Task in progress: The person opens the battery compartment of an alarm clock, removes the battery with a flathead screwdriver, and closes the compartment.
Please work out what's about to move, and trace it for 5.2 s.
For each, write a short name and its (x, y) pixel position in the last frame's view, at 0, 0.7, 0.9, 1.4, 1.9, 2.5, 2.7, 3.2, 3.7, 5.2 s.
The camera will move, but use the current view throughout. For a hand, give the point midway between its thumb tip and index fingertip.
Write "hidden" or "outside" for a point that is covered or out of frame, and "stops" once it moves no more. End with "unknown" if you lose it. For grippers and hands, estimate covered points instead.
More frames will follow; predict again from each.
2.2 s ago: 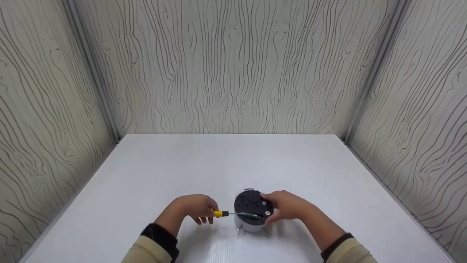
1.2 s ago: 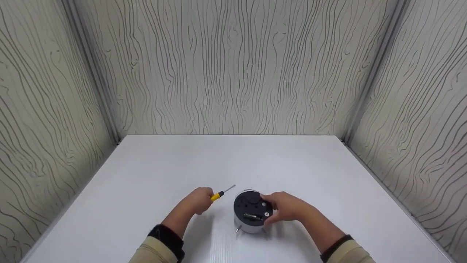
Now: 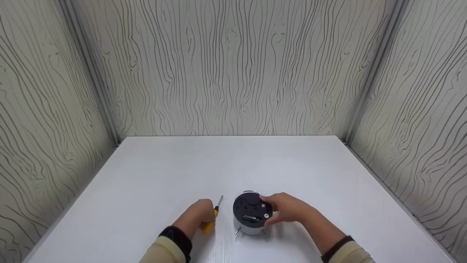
dark green battery: (251, 218) (251, 218) (251, 218) (251, 218) (251, 218) (251, 218) (251, 218) hidden hidden (283, 194)
right hand: (267, 217) (268, 216) (267, 216) (267, 216) (266, 216) (255, 211) (252, 218) (250, 225) (251, 225) (286, 198)

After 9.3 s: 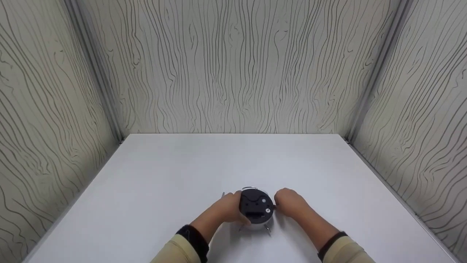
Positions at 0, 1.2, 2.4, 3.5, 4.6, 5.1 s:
black battery cover: (275, 207) (270, 191) (252, 209) hidden hidden hidden
right hand: (283, 213) (278, 198) (262, 217) (259, 224) (262, 226) (263, 228)

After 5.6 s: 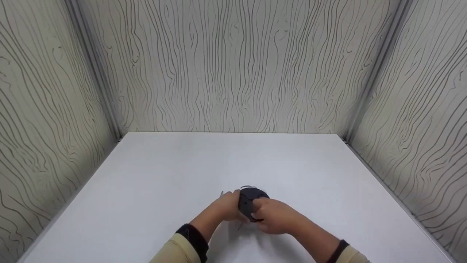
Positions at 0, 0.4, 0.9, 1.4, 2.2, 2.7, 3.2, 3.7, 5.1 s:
white twin-bell alarm clock: (252, 207) (252, 207) (252, 208) (253, 207) (252, 203) (253, 195) (255, 191) (255, 192) (255, 182)
black battery cover: hidden (255, 213) (254, 213) (254, 214) (253, 208) (255, 197) (256, 192) hidden hidden
left hand: (251, 215) (251, 213) (247, 215) (246, 217) (246, 209) (248, 200) (251, 197) (251, 195) (249, 190)
right hand: (262, 228) (263, 222) (272, 215) (270, 215) (270, 210) (271, 201) (274, 200) (276, 200) (272, 187)

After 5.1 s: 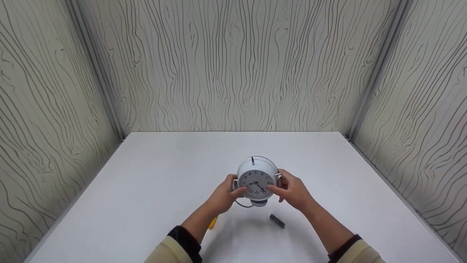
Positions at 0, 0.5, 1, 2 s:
white twin-bell alarm clock: (257, 180) (254, 183) (253, 193) (250, 203)
left hand: (251, 189) (248, 190) (247, 199) (243, 204)
right hand: (274, 186) (273, 189) (271, 195) (268, 204)

